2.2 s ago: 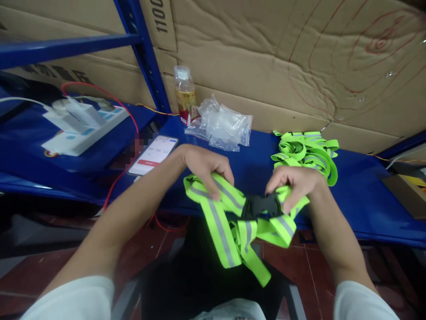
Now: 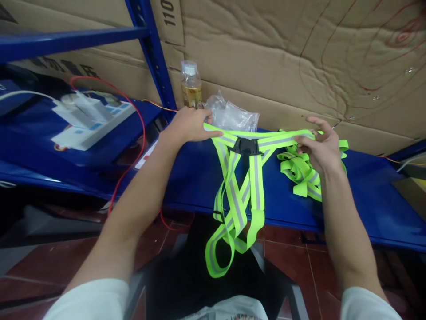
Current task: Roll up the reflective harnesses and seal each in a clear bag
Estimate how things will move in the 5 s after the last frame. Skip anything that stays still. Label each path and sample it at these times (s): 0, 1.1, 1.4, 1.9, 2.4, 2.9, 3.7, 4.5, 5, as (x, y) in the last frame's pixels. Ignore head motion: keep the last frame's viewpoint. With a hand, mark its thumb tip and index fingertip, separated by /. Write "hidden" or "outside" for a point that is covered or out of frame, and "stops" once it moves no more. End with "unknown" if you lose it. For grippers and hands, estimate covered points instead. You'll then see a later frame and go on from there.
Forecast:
neon green reflective harness: (244, 173) (251, 173) (251, 177) (248, 187) (248, 188) (244, 188) (249, 185) stops
left hand: (222, 135)/(211, 125) (226, 111)/(222, 116) (225, 96)/(234, 112) (239, 116)/(248, 127) (246, 145)/(261, 131) (254, 156)/(258, 138) (253, 151)/(246, 156) (249, 161)/(246, 164) (250, 157)/(250, 159)
right hand: (295, 136)/(307, 119) (319, 124)/(315, 133) (300, 132)/(305, 142) (283, 134)/(292, 147) (291, 131)/(282, 145) (283, 147)/(275, 152) (279, 145)/(276, 155) (248, 171)/(258, 167) (245, 174)/(250, 159)

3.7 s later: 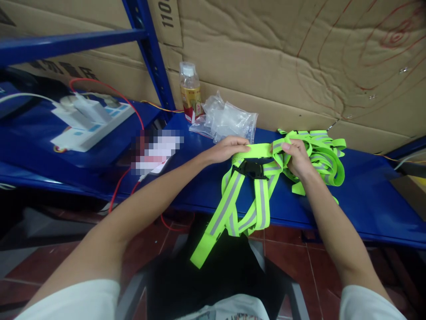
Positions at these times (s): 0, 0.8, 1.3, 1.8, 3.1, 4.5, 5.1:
left hand: (252, 150)/(245, 156) (248, 160)/(245, 163) (249, 156)/(249, 159) (242, 155)/(241, 159) (248, 156)/(254, 153) (241, 153)/(245, 147) (239, 158)/(242, 156)
right hand: (277, 144)/(275, 154) (247, 171)/(256, 167) (244, 173)/(249, 158) (256, 172)/(249, 157) (257, 159)/(257, 144) (253, 160)/(258, 154) (254, 162)/(257, 150)

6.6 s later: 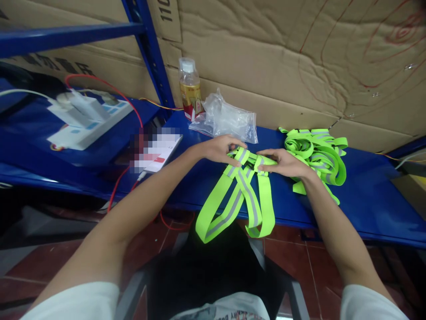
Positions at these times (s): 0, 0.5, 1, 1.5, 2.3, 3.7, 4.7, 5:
neon green reflective harness: (245, 180) (247, 180) (248, 179) (251, 180) (250, 175) (249, 164) stops
left hand: (238, 166)/(246, 150) (235, 167)/(237, 159) (235, 159)/(238, 153) (245, 161)/(240, 158) (236, 169)/(246, 154) (241, 159)/(247, 149) (231, 166)/(245, 153) (239, 159)/(243, 156)
right hand: (256, 169)/(253, 157) (257, 172)/(256, 156) (254, 162)/(258, 159) (256, 169)/(257, 162) (254, 174)/(254, 168) (258, 165)/(258, 157) (250, 174)/(257, 162) (251, 173)/(256, 159)

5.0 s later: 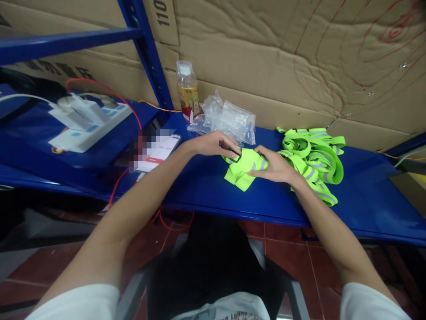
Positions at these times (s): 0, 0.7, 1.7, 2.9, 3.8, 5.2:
left hand: (237, 159)/(240, 156) (237, 165)/(237, 152) (236, 170)/(242, 153) (241, 164)/(244, 157) (243, 165)/(244, 160) (246, 174)/(248, 148)
right hand: (249, 173)/(254, 159) (251, 162)/(251, 152) (245, 173)/(247, 154) (252, 164)/(252, 155) (247, 171)/(248, 160) (249, 171)/(243, 158)

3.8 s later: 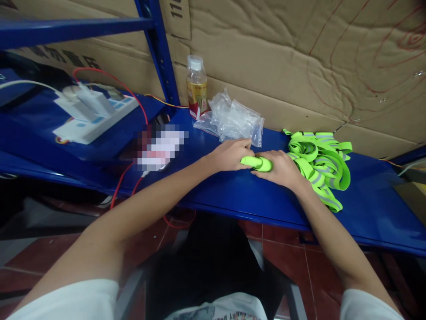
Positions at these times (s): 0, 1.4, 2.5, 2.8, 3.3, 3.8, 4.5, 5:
neon green reflective harness: (256, 164) (254, 164) (263, 148) (264, 150) (263, 154) (268, 148) (271, 150) (267, 149)
clear plastic bag: (242, 124) (242, 124) (238, 118) (239, 115) (239, 105) (236, 111) (239, 109) (240, 117)
left hand: (249, 165)/(249, 161) (252, 175)/(255, 149) (239, 128)/(239, 130) (242, 128)/(245, 121) (246, 131)/(249, 123) (246, 140)/(251, 132) (243, 137)/(254, 121) (251, 142)/(260, 131)
right hand: (252, 172)/(254, 161) (255, 172)/(249, 159) (256, 159)/(259, 156) (256, 158)/(264, 161) (257, 158)/(260, 157) (259, 154)/(265, 155) (268, 146)/(264, 151) (257, 155)/(267, 160)

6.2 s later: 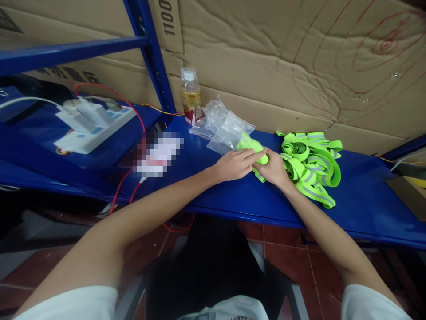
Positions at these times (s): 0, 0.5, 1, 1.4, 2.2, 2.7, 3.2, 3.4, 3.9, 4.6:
neon green reflective harness: (254, 152) (254, 148) (251, 146) (252, 143) (251, 143) (249, 144) (253, 138) (254, 140) (256, 138) (286, 125)
clear plastic bag: (232, 134) (235, 133) (240, 133) (244, 135) (246, 138) (248, 142) (251, 137) (253, 140) (255, 140) (292, 121)
left hand: (250, 162)/(265, 152) (258, 172)/(266, 147) (250, 156)/(257, 141) (255, 156)/(257, 135) (250, 151)/(251, 133) (250, 152)/(251, 135) (252, 150)/(256, 131) (248, 146)/(255, 133) (242, 139)/(255, 132) (243, 149)/(248, 142)
right hand: (251, 161)/(255, 155) (252, 153)/(253, 148) (255, 150)/(251, 142) (257, 150)/(262, 137) (259, 145)/(259, 144) (256, 150)/(255, 137) (262, 146)/(263, 133) (261, 145)/(262, 133) (256, 154)/(266, 129) (295, 132)/(285, 137)

